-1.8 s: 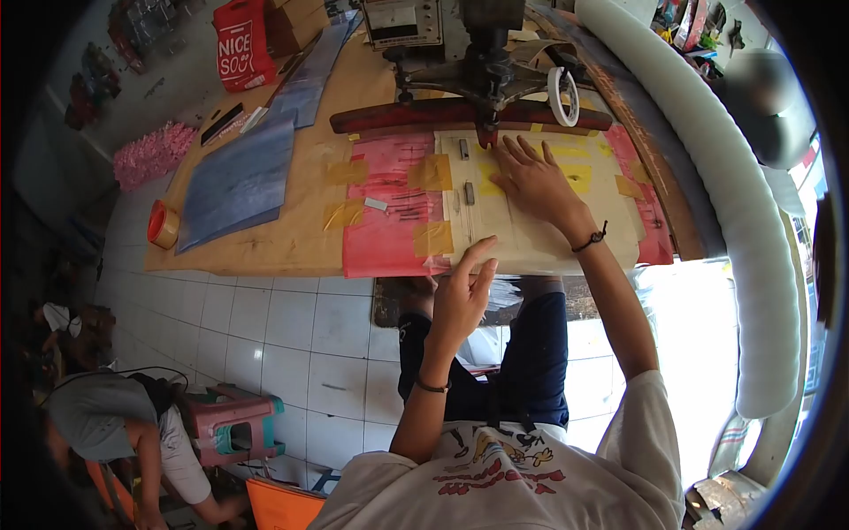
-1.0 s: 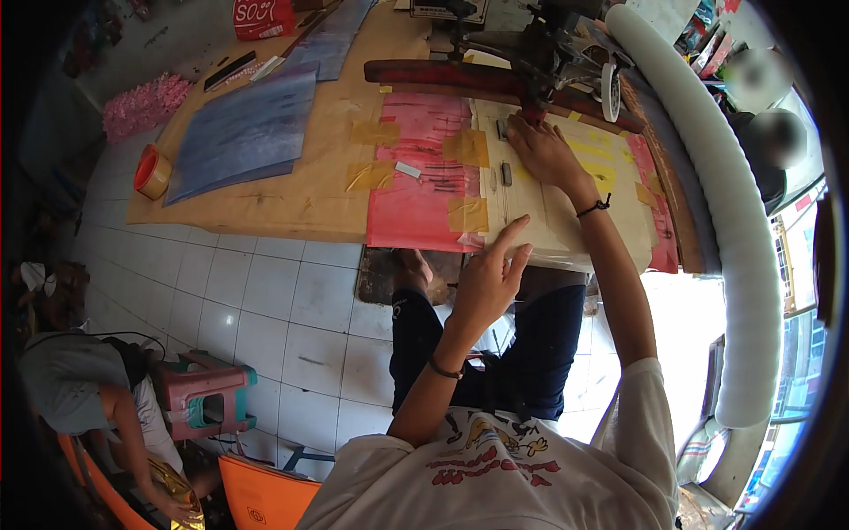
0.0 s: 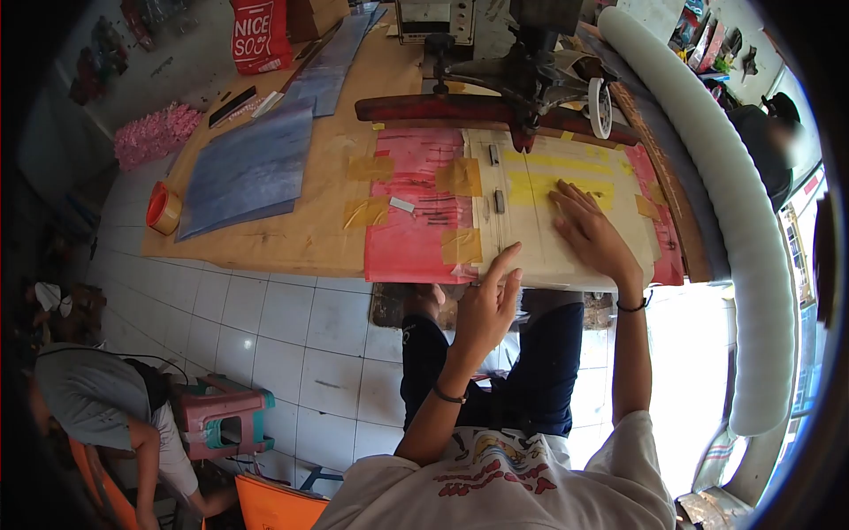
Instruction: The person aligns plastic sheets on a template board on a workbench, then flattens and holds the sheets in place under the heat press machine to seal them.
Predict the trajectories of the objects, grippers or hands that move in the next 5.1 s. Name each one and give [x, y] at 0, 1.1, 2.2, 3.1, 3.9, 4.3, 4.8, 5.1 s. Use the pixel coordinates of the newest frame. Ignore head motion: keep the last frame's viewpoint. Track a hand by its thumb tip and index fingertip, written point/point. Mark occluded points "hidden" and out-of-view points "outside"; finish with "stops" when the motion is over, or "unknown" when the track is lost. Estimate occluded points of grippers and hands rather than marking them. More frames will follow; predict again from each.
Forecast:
left hand: [517, 274]/[513, 246] [516, 272]/[514, 246] [515, 272]/[515, 248] [515, 273]/[513, 244] [513, 297]/[512, 260] [506, 298]/[504, 262] [510, 295]/[505, 256] [504, 294]/[498, 256]

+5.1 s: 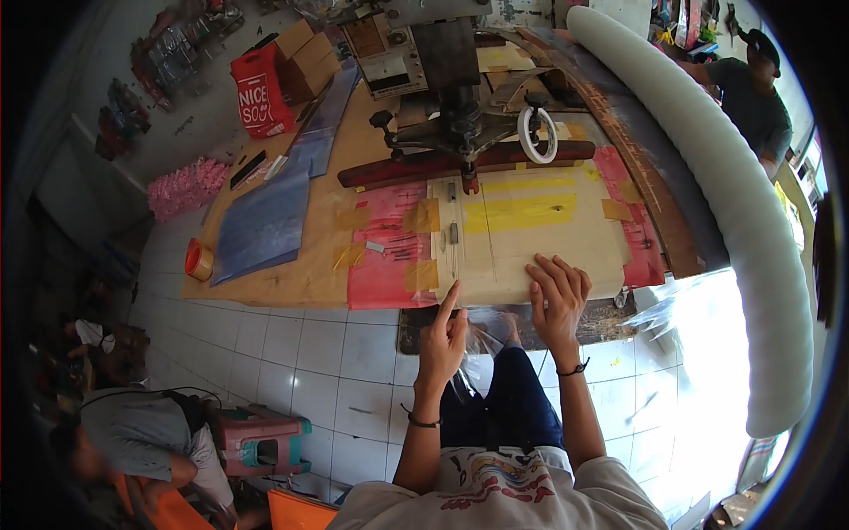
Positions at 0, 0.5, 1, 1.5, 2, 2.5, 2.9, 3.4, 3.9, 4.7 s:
clear plastic sheet: [511, 268] [511, 264] [512, 267] [508, 269] [505, 277] [519, 268] [553, 295] [670, 352] [701, 322] [638, 125]
clear plastic sheet: hidden hidden hidden hidden hidden hidden [502, 354] [523, 372] [551, 410] [520, 291]
left hand: [464, 313]/[453, 281] [468, 310]/[456, 278] [471, 310]/[459, 281] [472, 310]/[465, 285] [466, 314]/[450, 292] [495, 322]/[470, 305] [526, 327]/[522, 317] [542, 345]/[539, 343] [577, 392]/[576, 385] [522, 270]/[518, 256]
right hand: [536, 283]/[531, 268] [535, 284]/[532, 269] [536, 283]/[532, 269] [504, 240]/[506, 216] [487, 280]/[488, 248] [503, 232]/[512, 209] [661, 74]/[644, 55] unknown

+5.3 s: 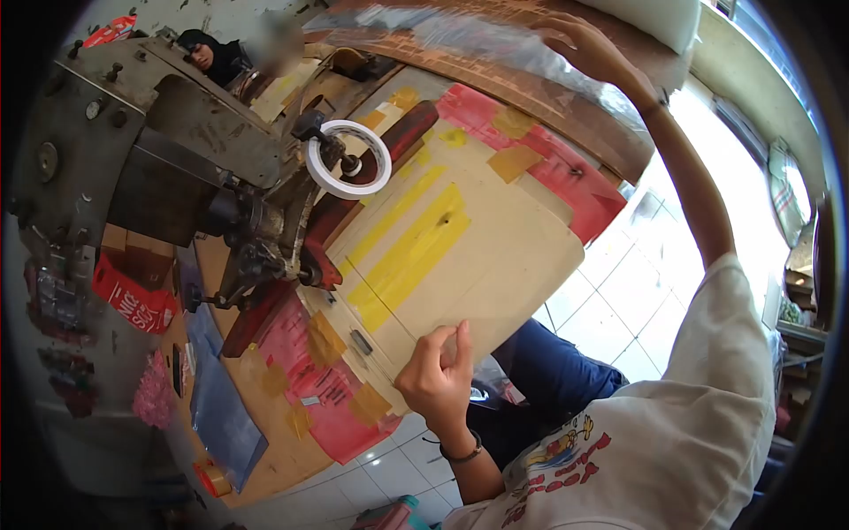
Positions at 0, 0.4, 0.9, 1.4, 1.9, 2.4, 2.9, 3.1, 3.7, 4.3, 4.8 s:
clear plastic sheet: [531, 56] [536, 63] [536, 63] [536, 63] [536, 63] [536, 63] [536, 63] [536, 63] [545, 53] [511, 46] [550, 99]
clear plastic sheet: [478, 368] [488, 382] [486, 388] [480, 386] [483, 391] [484, 387] [489, 385] [489, 385] [493, 380] [480, 368] [483, 386]
right hand: [547, 40]/[534, 25] [678, 164]/[679, 152] [668, 202]/[655, 207] [730, 138]/[720, 131] [664, 139]/[642, 154] [683, 121]/[675, 114] [672, 97]/[668, 100] [668, 99]/[669, 101] [596, 89]/[608, 80] [545, 35]/[549, 34] [645, 111]/[636, 92]

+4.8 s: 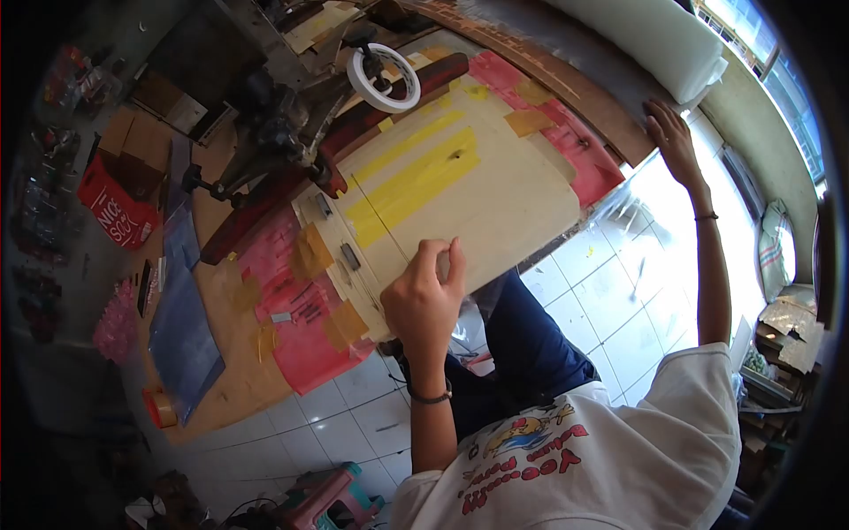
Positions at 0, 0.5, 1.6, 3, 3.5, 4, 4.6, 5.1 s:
clear plastic sheet: [470, 318] [463, 392] [439, 274] [436, 276] [435, 257] [434, 250] stops
left hand: [452, 242]/[441, 252] [423, 351]/[411, 369] [448, 293]/[416, 252] outside outside outside outside [452, 500]/[442, 503]
right hand: [654, 114]/[649, 99] [428, 355]/[412, 328] [387, 213]/[377, 187] [404, 251]/[378, 218] [358, 210]/[342, 181] [348, 199]/[340, 167] stops

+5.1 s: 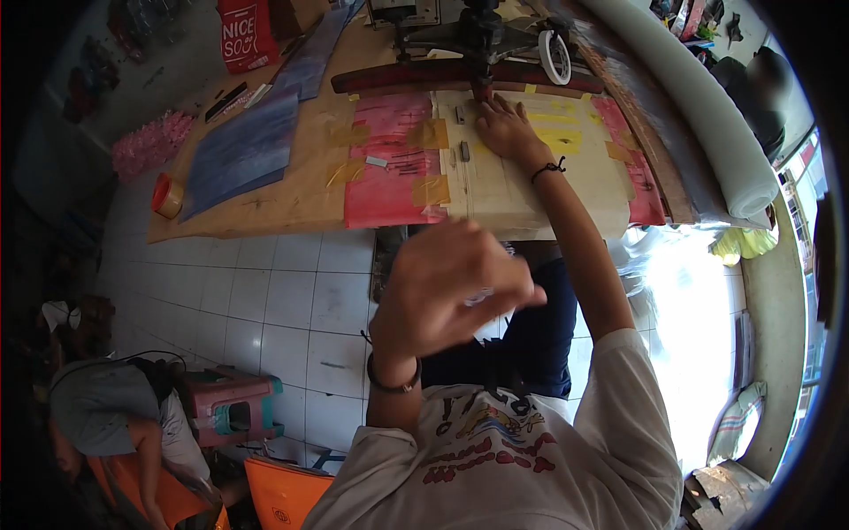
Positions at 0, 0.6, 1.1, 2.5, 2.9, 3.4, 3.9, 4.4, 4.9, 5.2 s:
left hand: [527, 289]/[523, 280] [475, 115]/[460, 93] [469, 121]/[460, 94] [472, 120]/[468, 103] [475, 123]/[470, 103] [476, 122]/[465, 106] [476, 126]/[470, 116] [451, 138]/[458, 124] [595, 320]/[617, 336] [558, 421]/[556, 437]
right hand: [479, 119]/[481, 98] [478, 119]/[480, 100] [476, 120]/[483, 99] [494, 131]/[500, 115] [495, 130]/[499, 113] [505, 142]/[499, 134] [505, 144]/[500, 134] [506, 137]/[502, 135] [506, 136]/[502, 134] [507, 129]/[504, 127]

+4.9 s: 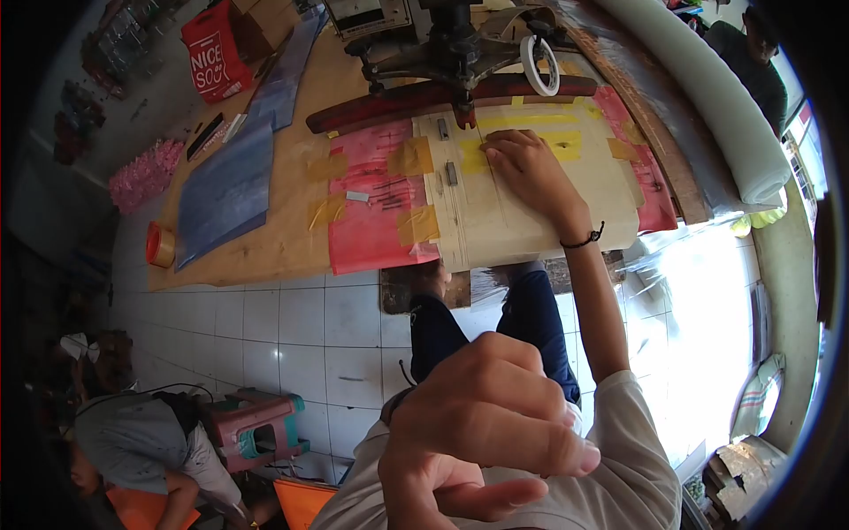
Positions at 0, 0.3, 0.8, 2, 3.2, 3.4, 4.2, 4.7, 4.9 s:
left hand: [562, 469]/outside outside [487, 426]/[482, 412] [492, 477]/[565, 338] [456, 312]/[438, 285] [455, 305]/[434, 275] [531, 411]/[570, 333] outside outside
right hand: [495, 152]/[491, 149] [495, 145]/[493, 141] [601, 261]/[599, 256] [481, 295]/[497, 281] [485, 285]/[493, 273] [482, 285]/[490, 275] [493, 286]/[503, 267] [528, 196]/[526, 177] [492, 171]/[492, 143]

